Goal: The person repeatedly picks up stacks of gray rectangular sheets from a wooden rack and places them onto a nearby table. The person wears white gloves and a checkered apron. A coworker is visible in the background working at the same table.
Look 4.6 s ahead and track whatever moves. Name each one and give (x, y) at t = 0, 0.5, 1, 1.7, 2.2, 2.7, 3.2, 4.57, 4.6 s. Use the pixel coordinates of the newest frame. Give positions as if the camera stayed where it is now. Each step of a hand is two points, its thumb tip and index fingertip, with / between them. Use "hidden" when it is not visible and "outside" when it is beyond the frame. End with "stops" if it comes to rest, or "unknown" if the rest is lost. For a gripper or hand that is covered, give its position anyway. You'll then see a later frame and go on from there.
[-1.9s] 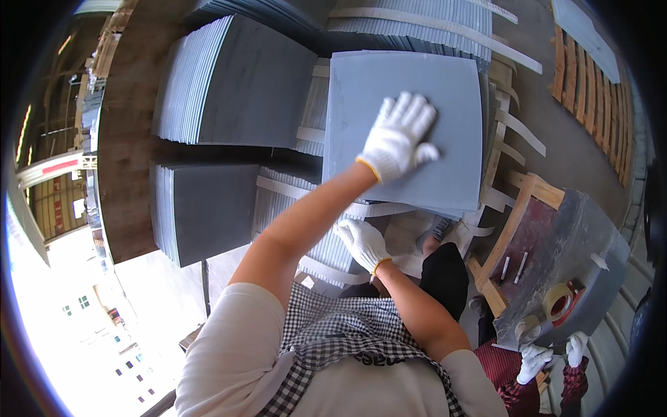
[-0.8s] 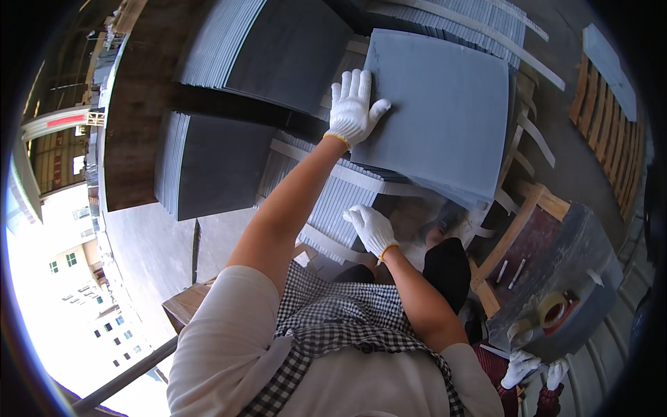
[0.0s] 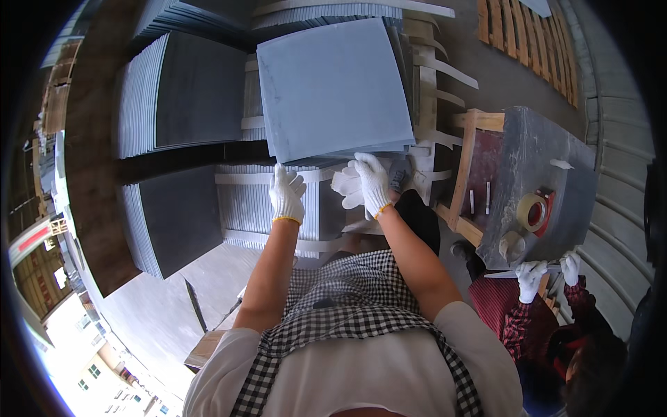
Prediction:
gray square tile: (333, 92) (334, 92) (335, 93) (335, 84) (332, 85) (334, 83) (325, 74) outside outside
loose white wiping glove: (347, 186) (356, 180) (365, 168) (365, 176) (359, 162) (356, 158) (348, 184) (325, 87) (325, 86)
left hand: (275, 162)/(278, 165) (272, 144)/(285, 146) (293, 135)/(301, 146) (300, 128)/(298, 140) (294, 127)/(301, 129) (279, 93)/(299, 96) (286, 77)/(291, 78) outside outside
right hand: (356, 161)/(353, 156) (374, 145)/(364, 149) (385, 129)/(371, 136) (392, 139)/(372, 147) (387, 129)/(368, 134) (378, 125)/(362, 128) (361, 138)/(340, 152) (303, 94)/(301, 67) (303, 94)/(301, 67)

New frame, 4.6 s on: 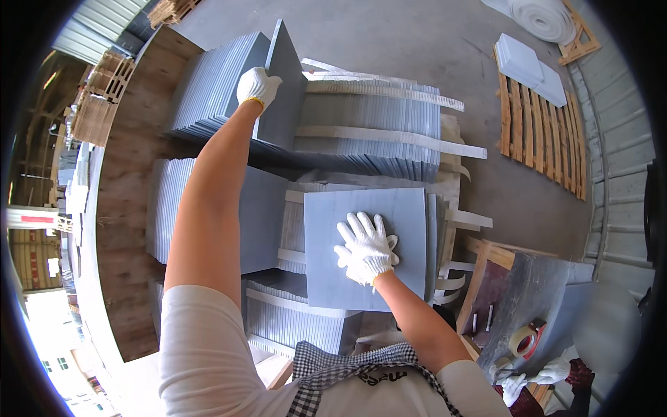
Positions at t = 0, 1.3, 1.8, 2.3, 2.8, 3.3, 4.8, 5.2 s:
gray square tile: (286, 88) (265, 111) stops
gray square tile: (214, 324) (214, 324) (214, 324) (214, 324) (210, 322) (212, 330) (356, 274) (359, 261)
loose white wiping glove: (365, 250) (363, 259) (374, 248) (383, 273) (362, 315) (360, 319) (417, 313) (338, 308)
left hand: (280, 79)/(269, 79) (313, 159)/(308, 148) (240, 302)/(228, 297) (206, 339)/(188, 340) (205, 333)/(188, 336) (207, 338)/(200, 339) (316, 284)/(320, 277) (316, 266)/(312, 271)
right hand: (344, 255)/(345, 227) (344, 247)/(348, 224) (351, 233)/(355, 208) (370, 266)/(378, 241) (353, 309)/(357, 289) (350, 313)/(355, 293) (434, 308)/(436, 293) (337, 308)/(346, 290)

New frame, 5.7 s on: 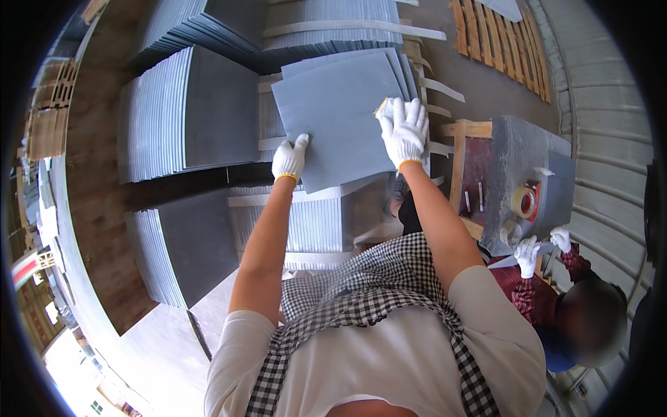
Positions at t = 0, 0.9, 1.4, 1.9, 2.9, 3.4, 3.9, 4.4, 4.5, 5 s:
gray square tile: (198, 245) (198, 245) (198, 245) (198, 245) (198, 245) (197, 241) (195, 244) (196, 245) (197, 246) (211, 234)
loose white wiping glove: (390, 117) (346, 65) (290, 138) (358, 157) (361, 205) (385, 185) (379, 179) (381, 182) (382, 184) (405, 194)
left hand: (306, 135)/(292, 148) (295, 138)/(295, 146) (277, 173)/(285, 171) (193, 263)/(177, 269) (185, 271)/(182, 276) (188, 273)/(185, 276) (184, 274)/(183, 276) (186, 274)/(184, 274) (188, 274)/(186, 275) (216, 259)/(210, 264)
right hand: (382, 117)/(398, 98) (330, 60)/(343, 45) (278, 151)/(275, 134) (353, 164)/(355, 144) (365, 208)/(365, 189) (380, 182)/(382, 161) (376, 178)/(378, 156) (380, 182)/(377, 161) (382, 186)/(380, 165) (405, 193)/(404, 175)

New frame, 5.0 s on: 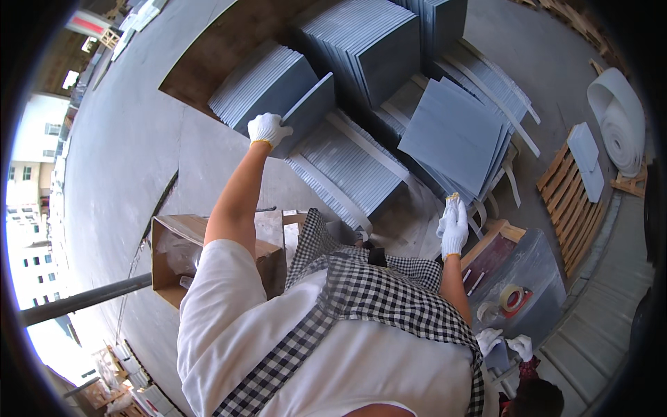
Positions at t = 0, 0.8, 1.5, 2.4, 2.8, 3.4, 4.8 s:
gray square tile: (305, 113) (385, 124) (432, 148) (432, 150) (442, 121) (463, 23) (443, 23)
loose white wiping glove: (449, 211) (454, 222) (459, 200) (443, 181) (475, 152) (463, 129) (463, 133)
left hand: (291, 129)/(279, 129) (352, 102)/(350, 107) (379, 115)/(391, 137) (404, 140)/(404, 146) (423, 109)/(422, 113) (463, 12)/(450, 9) (464, 19)/(460, 12)
right hand: (452, 208)/(458, 199) (459, 220)/(465, 213) (461, 202)/(469, 194) (441, 184)/(450, 173) (474, 153)/(480, 146) (458, 130)/(469, 122) (456, 139)/(469, 128)

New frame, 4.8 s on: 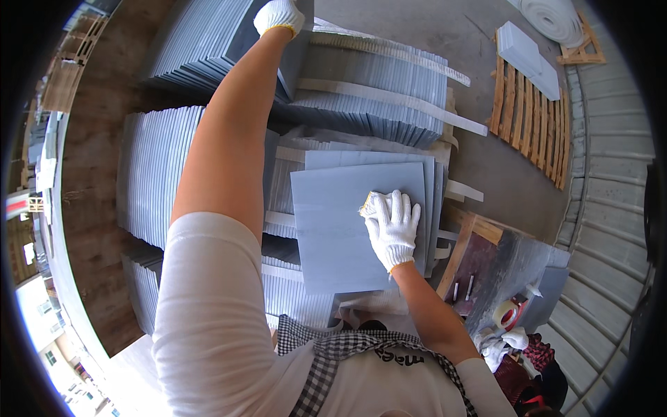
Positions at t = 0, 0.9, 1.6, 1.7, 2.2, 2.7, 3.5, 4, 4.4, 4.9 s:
gray square tile: (192, 310) (192, 310) (192, 310) (192, 310) (191, 312) (209, 311) (263, 406) (377, 263) (379, 232) (366, 218)
loose white wiping glove: (375, 208) (376, 204) (381, 188) (381, 187) (382, 187) (381, 194) (406, 222) (434, 291) (436, 285) (408, 252)
left hand: (297, 15)/(287, 7) (305, 119)/(298, 111) (194, 309)/(172, 313) (189, 311)/(165, 316) (182, 313)/(165, 320) (212, 322)/(205, 327) (206, 385)/(202, 366) (327, 255)/(324, 249) (327, 232)/(328, 229) (323, 228)/(302, 231)
right hand: (370, 220)/(380, 198) (371, 210)/(381, 189) (373, 190)/(381, 170) (373, 190)/(381, 170) (375, 191)/(384, 170) (373, 196)/(382, 177) (399, 223)/(410, 213) (435, 291)/(443, 280) (440, 287)/(444, 273) (400, 256)/(411, 242)

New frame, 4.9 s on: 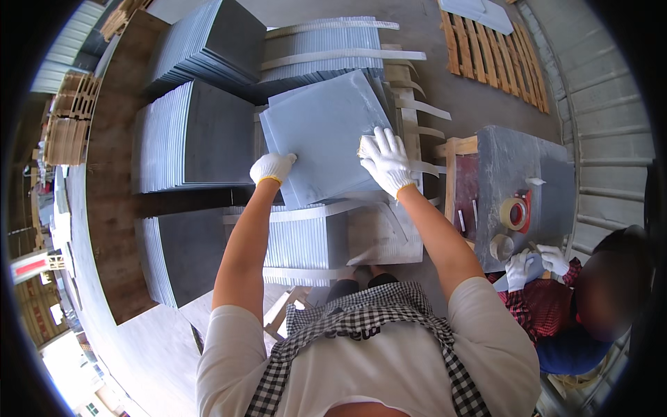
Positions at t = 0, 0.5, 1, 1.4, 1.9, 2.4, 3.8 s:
gray square tile: (328, 138) (328, 138) (336, 126) (324, 142) (331, 137) (330, 134) (324, 139)
loose white wiping glove: (370, 151) (356, 89) (270, 140) (339, 91) (323, 128) (317, 180) (368, 134)
left hand: (295, 156)/(281, 168) (297, 160)/(276, 156) (289, 162)/(275, 155) (290, 161)/(280, 158) (280, 163)/(272, 160) (283, 160)/(274, 159) (194, 262)/(178, 263)
right hand: (365, 159)/(368, 140) (346, 92)/(351, 75) (261, 150)/(259, 137) (319, 93)/(324, 81) (315, 134)/(317, 118) (308, 178)/(308, 158) (356, 139)/(361, 121)

